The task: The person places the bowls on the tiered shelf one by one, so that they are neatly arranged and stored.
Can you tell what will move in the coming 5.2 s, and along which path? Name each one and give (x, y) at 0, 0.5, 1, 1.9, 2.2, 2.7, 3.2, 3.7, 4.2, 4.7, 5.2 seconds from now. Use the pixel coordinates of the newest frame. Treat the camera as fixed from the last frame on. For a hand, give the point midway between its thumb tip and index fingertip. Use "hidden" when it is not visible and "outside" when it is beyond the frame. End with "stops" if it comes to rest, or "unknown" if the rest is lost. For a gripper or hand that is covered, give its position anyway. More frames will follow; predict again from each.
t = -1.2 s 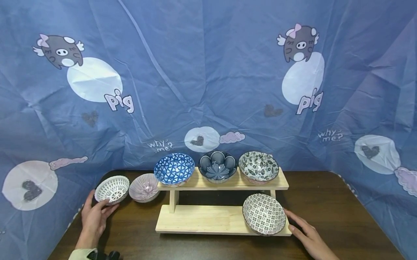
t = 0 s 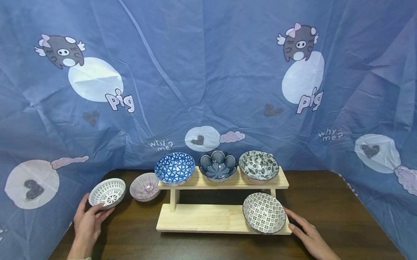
white bowl with dark dash pattern: (108, 194) (106, 197) (105, 201) (116, 206) (121, 207) (133, 210) (144, 212) (161, 215) (176, 217) (188, 216) (201, 217)
left hand: (99, 194) (97, 198) (95, 202) (103, 205) (110, 204) (122, 206) (132, 208) (148, 209) (163, 210) (174, 208) (187, 207)

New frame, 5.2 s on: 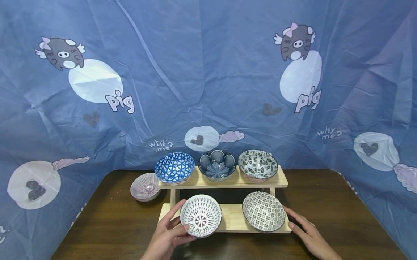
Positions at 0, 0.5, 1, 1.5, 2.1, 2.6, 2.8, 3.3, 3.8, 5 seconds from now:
white bowl with dark dash pattern: (201, 216) (211, 216) (216, 214) (219, 212) stops
left hand: (187, 206) (195, 208) (200, 206) (203, 204) (205, 204) (205, 203) (204, 203) (196, 203) (184, 204) (143, 203)

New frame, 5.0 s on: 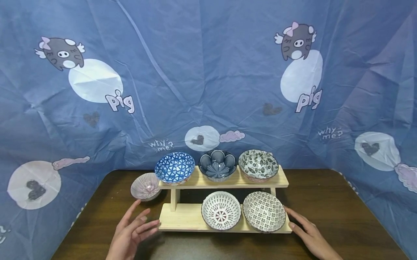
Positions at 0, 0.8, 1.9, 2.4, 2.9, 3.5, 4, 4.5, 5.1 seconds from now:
pink striped bowl: (147, 187) (147, 187) (147, 187) (147, 187) (146, 187) (146, 187) (145, 188) (143, 192) (140, 198)
left hand: (144, 203) (127, 197) (134, 191) (136, 189) (138, 187) (138, 188) (137, 188) (134, 192) (130, 196)

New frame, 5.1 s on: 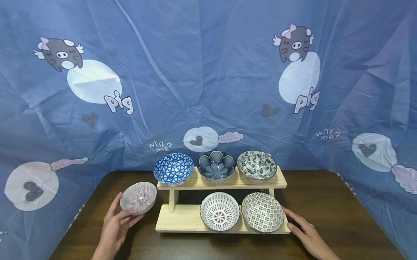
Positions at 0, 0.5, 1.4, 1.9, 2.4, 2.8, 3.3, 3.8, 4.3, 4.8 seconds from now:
pink striped bowl: (139, 199) (137, 202) (137, 209) (145, 213) (154, 216) (162, 218) (169, 217) (171, 214) stops
left hand: (128, 197) (127, 199) (127, 207) (133, 211) (142, 213) (149, 214) (157, 213) (159, 211) stops

